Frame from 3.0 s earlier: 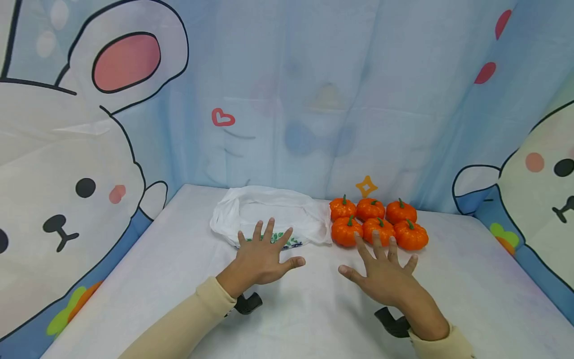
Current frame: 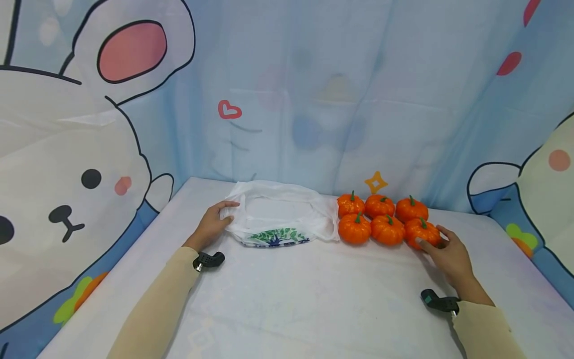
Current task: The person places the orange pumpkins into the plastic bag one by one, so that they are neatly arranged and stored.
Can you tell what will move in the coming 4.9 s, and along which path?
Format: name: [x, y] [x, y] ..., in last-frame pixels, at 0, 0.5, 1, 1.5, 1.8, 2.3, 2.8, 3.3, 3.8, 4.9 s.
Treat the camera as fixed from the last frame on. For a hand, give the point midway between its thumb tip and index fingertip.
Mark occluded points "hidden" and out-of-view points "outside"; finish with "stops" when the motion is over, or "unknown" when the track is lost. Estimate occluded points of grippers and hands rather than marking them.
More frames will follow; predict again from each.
small orange pumpkin: [422, 234] [423, 233] [426, 229] [422, 218] [405, 211] [297, 220] [264, 201] [257, 198] stops
right hand: [442, 231] [444, 230] [450, 226] [442, 214] [422, 208] [321, 212] [285, 196] [278, 194] [297, 191] [403, 222]

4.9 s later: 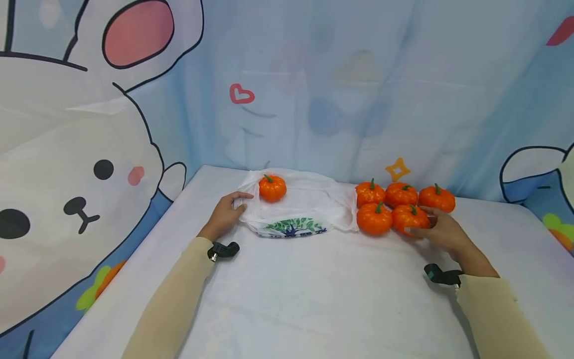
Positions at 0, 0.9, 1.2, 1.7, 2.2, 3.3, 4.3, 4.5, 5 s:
small orange pumpkin: [410, 219] [416, 198] [388, 197] [320, 211] [278, 210] stops
small orange pumpkin: [374, 219] [374, 219] [374, 219] [374, 219] [374, 219] [374, 219] [374, 217] [376, 215] [359, 206]
right hand: [425, 217] [431, 194] [405, 195] [339, 209] [298, 208] [378, 211] [395, 213] [397, 211] [379, 204]

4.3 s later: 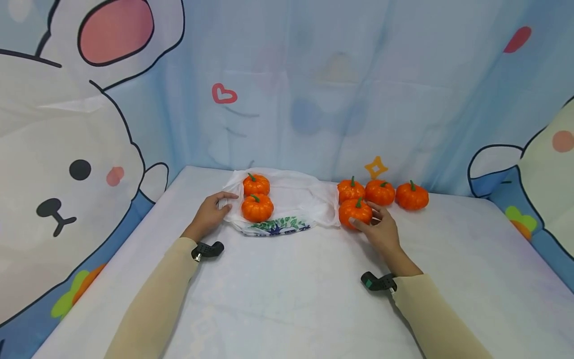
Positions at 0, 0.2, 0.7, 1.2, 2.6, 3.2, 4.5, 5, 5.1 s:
small orange pumpkin: [355, 213] [356, 211] [340, 203] [290, 188] [284, 188] stops
right hand: [374, 209] [376, 207] [359, 200] [313, 186] [368, 178] [439, 186] [433, 195] stops

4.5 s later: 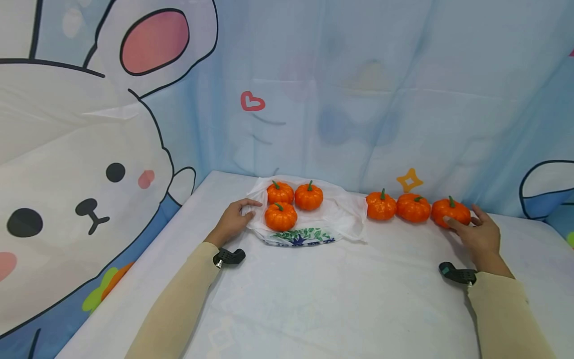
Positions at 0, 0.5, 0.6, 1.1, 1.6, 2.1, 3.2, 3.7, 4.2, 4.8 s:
small orange pumpkin: [450, 213] [450, 214] [451, 214] [455, 201] [418, 185] [335, 204] [311, 220] stops
right hand: [476, 212] [475, 214] [475, 214] [480, 202] [442, 186] [359, 202] [339, 210] [425, 187] [436, 202] [434, 205]

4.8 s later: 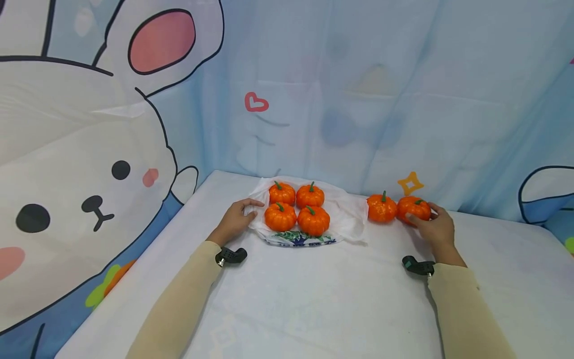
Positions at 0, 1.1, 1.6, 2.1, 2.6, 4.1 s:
small orange pumpkin: [413, 210] [369, 186] [342, 198] stops
right hand: [434, 208] [390, 185] [362, 197] [367, 193] [408, 193] [403, 198]

